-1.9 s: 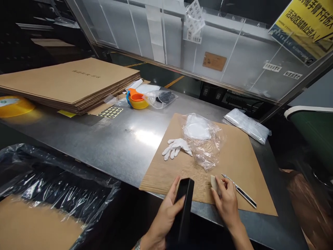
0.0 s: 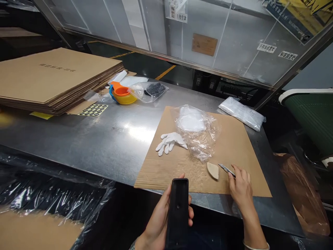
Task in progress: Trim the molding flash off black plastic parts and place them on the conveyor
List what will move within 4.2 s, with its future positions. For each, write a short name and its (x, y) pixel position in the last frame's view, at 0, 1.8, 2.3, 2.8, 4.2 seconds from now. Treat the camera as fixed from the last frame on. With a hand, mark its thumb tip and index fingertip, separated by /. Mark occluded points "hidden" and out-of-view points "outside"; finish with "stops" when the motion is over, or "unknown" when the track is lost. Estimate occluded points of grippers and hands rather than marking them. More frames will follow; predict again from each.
black plastic housing: (178, 212) (161, 190) (161, 190) (153, 192) (156, 191)
silver utility knife: (232, 174) hidden hidden hidden (186, 213)
left hand: (176, 185)/(184, 177) (146, 177)/(153, 162) (143, 180)/(150, 164) (131, 187)/(136, 167) (141, 179)/(145, 167)

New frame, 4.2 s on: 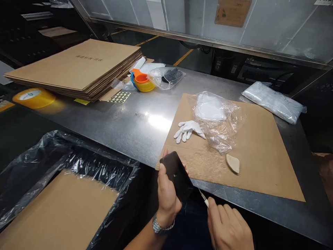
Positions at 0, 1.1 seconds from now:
left hand: (162, 163)/(166, 152) (170, 164)/(174, 151)
right hand: (213, 208)/(209, 200) (210, 215)/(207, 198)

